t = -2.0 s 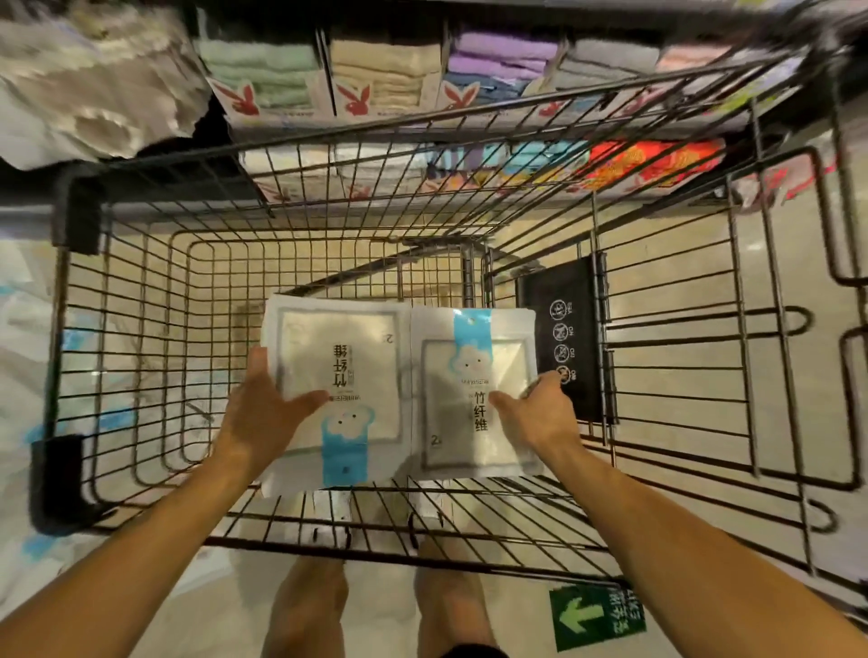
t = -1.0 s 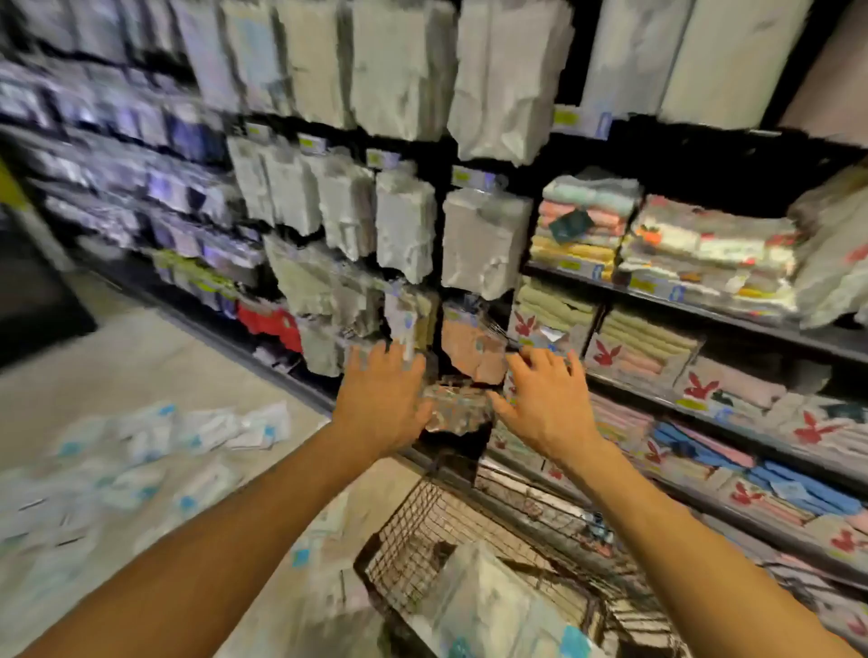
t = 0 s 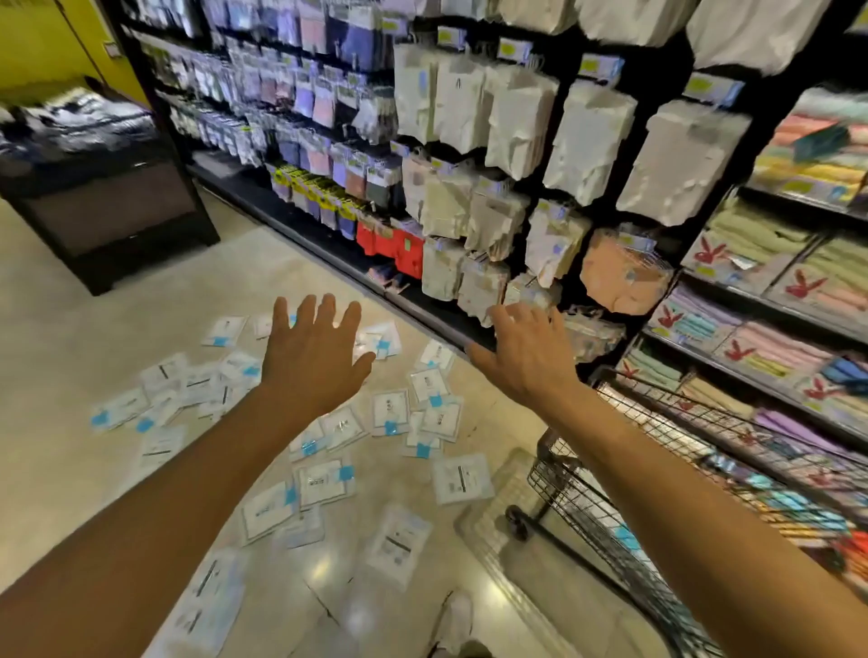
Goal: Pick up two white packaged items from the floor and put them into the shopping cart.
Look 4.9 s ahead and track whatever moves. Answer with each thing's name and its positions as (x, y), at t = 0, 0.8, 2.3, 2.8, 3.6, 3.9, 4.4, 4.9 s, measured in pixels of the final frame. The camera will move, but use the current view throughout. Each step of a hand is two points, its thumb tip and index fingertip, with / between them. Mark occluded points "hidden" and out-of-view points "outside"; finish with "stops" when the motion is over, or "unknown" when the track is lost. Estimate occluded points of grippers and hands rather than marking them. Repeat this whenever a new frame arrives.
white packet with barcode label: (399, 544) (399, 544) (393, 473) (381, 357) (564, 360) (691, 433) (778, 439) (781, 423)
white packet with barcode label: (462, 478) (462, 478) (451, 473) (457, 373) (688, 488) outside outside outside
left hand: (372, 350)/(352, 299) (391, 433)/(388, 406) (387, 471)/(383, 462) (370, 356)/(371, 344) (563, 339)/(577, 321) (681, 409)/(706, 393) (761, 420)/(781, 401) (761, 412)/(763, 392)
right hand: (465, 344)/(492, 315) (453, 415)/(466, 404) (462, 481)/(471, 472) (472, 381)/(479, 370) (718, 534)/(745, 507) outside outside outside

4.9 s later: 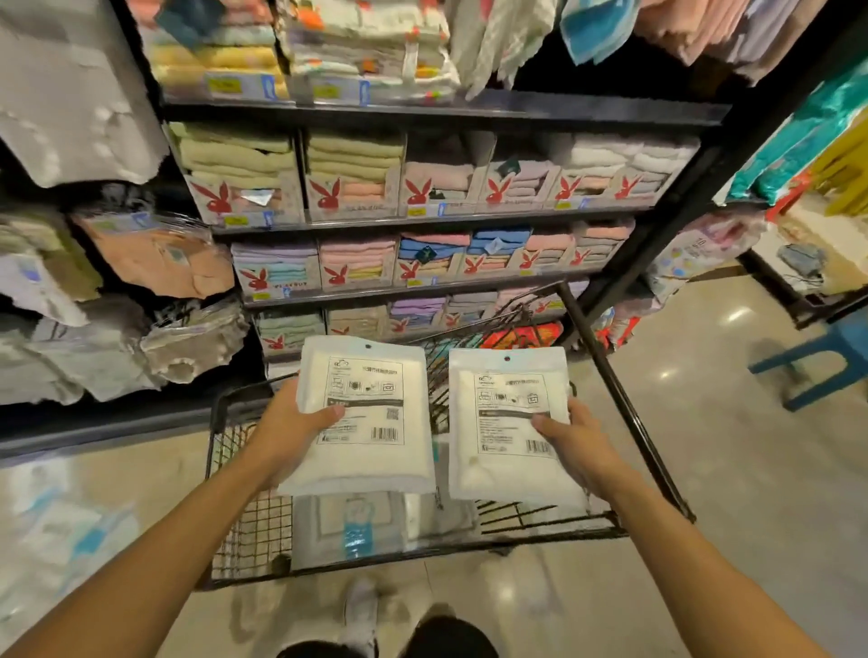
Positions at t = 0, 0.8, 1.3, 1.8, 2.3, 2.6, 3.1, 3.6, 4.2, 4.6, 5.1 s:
white packet with barcode label: (364, 414) (354, 491) (355, 493) (337, 503) stops
white packet with barcode label: (513, 425) (436, 476) (434, 480) (423, 502) stops
left hand: (344, 411)/(337, 379) (347, 490)/(331, 473) (345, 498)/(325, 480) (370, 399)/(341, 380) outside unknown
right hand: (535, 426)/(529, 403) (446, 480)/(455, 465) (447, 484)/(465, 475) (439, 391)/(444, 370) (107, 424)/(109, 356) outside unknown

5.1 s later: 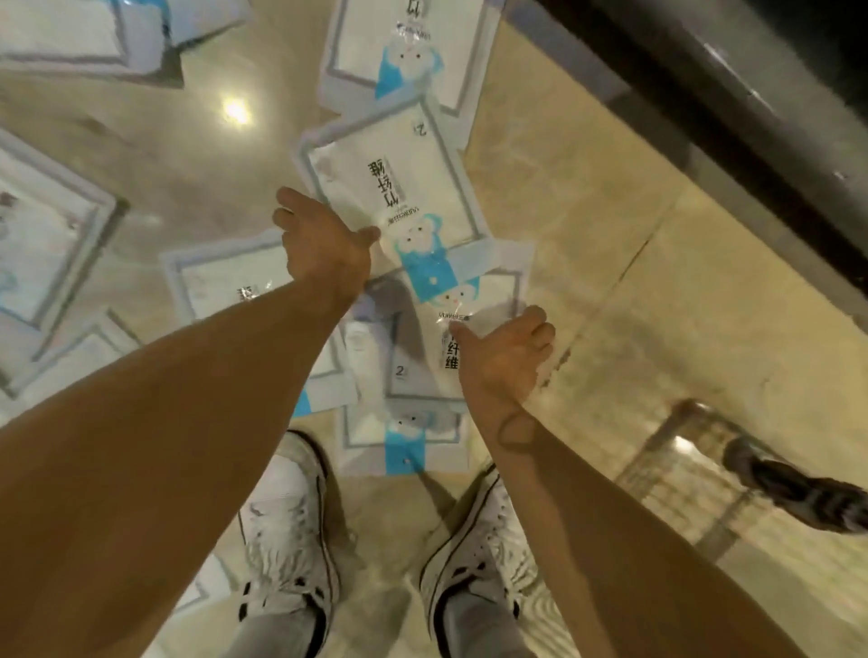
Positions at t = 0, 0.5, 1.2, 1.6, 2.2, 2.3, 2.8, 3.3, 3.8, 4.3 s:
white packet with blue tab: (393, 197) (278, 204) hidden hidden hidden hidden hidden hidden hidden hidden
white packet with blue tab: (454, 330) (551, 395) hidden hidden hidden hidden hidden hidden hidden hidden
left hand: (379, 226)/(301, 206) (223, 219)/(194, 173) unknown
right hand: (444, 325)/(521, 317) (610, 384)/(648, 351) unknown

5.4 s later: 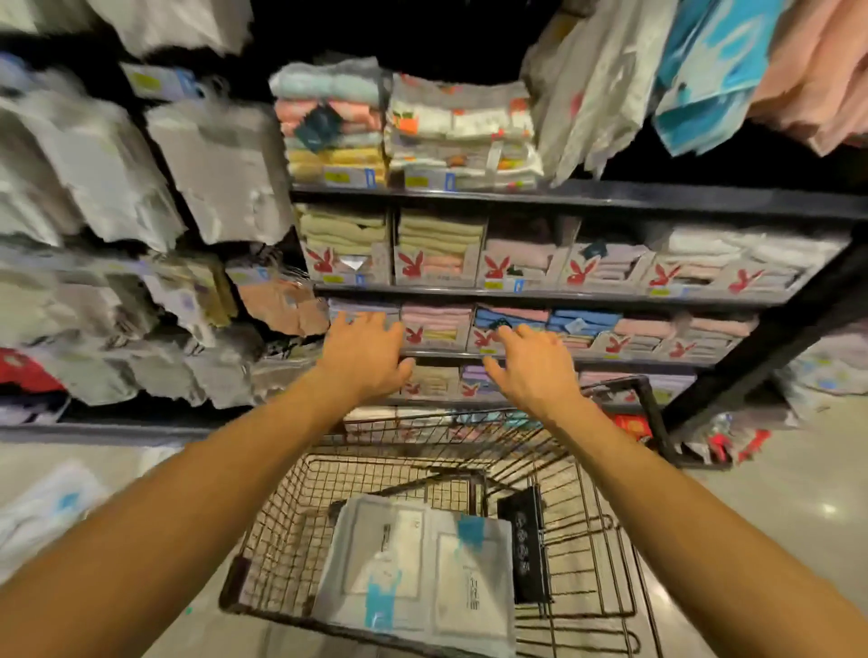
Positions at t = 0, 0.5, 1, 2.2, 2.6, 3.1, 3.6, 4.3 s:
white packet with blue tab: hidden (109, 592) (109, 592) (109, 592) (109, 592) (109, 586) (86, 595) outside
white packet with blue tab: hidden (175, 583) (175, 583) (175, 583) (175, 583) (174, 575) (164, 572) outside
left hand: (413, 357)/(396, 328) outside unknown
right hand: (486, 358)/(500, 336) (82, 385)/(131, 346) outside outside (31, 554)/(58, 536) (165, 583)/(195, 553) (170, 561)/(181, 548) (3, 419)/(20, 401)

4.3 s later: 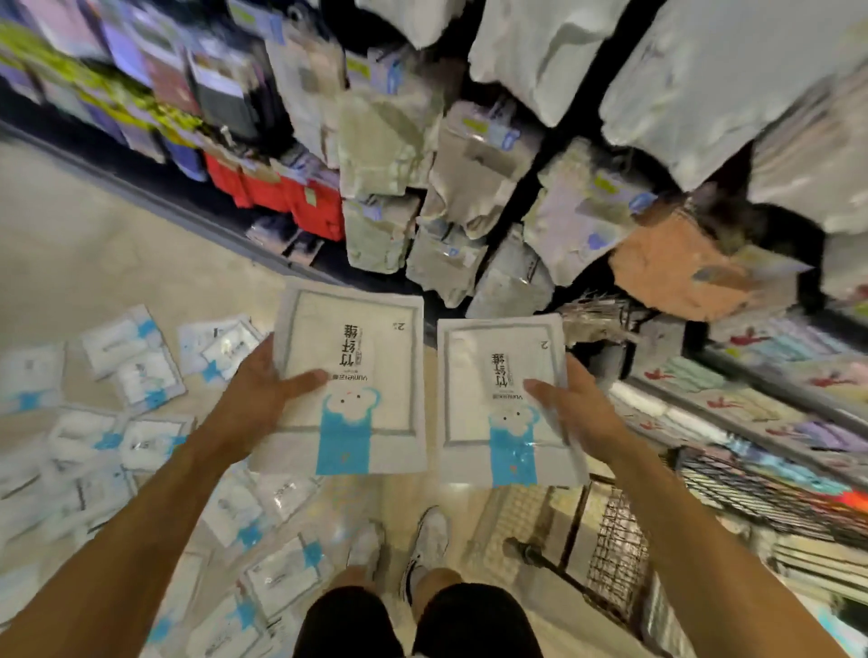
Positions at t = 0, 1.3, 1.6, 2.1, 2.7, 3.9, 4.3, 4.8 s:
white packet with blue tab: (349, 380) outside outside outside outside (747, 626) stops
white packet with blue tab: (509, 400) hidden outside outside outside outside outside hidden
left hand: (329, 376)/(319, 343) outside outside outside outside/(803, 620) outside outside unknown
right hand: (527, 388)/(529, 362) outside outside outside outside outside outside unknown

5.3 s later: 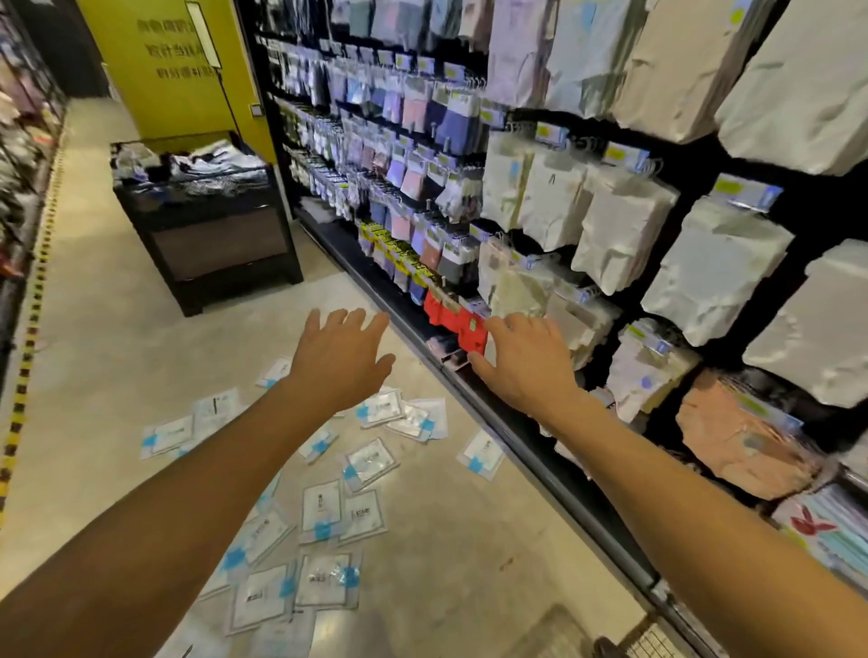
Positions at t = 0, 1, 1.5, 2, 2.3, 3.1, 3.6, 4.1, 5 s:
white packet with blue tab: (411, 422) (411, 422) (411, 422) (407, 425) (412, 438) (416, 298) (460, 240) (555, 303) outside
white packet with blue tab: (481, 453) (481, 453) (481, 453) (480, 449) (468, 452) (475, 323) (527, 270) (619, 363) outside
left hand: (393, 352)/(383, 312) (426, 286)/(424, 269) (417, 411)/(408, 413) (409, 426)/(398, 436) (405, 438)/(399, 438) (410, 288)/(408, 279) (456, 217)/(453, 219) (555, 280)/(575, 269) outside
right hand: (470, 348)/(491, 332) (466, 295)/(476, 295) (466, 431)/(477, 431) (479, 452)/(500, 462) (466, 457)/(481, 460) (484, 321)/(491, 311) (539, 269)/(551, 261) (632, 373)/(667, 374) unknown

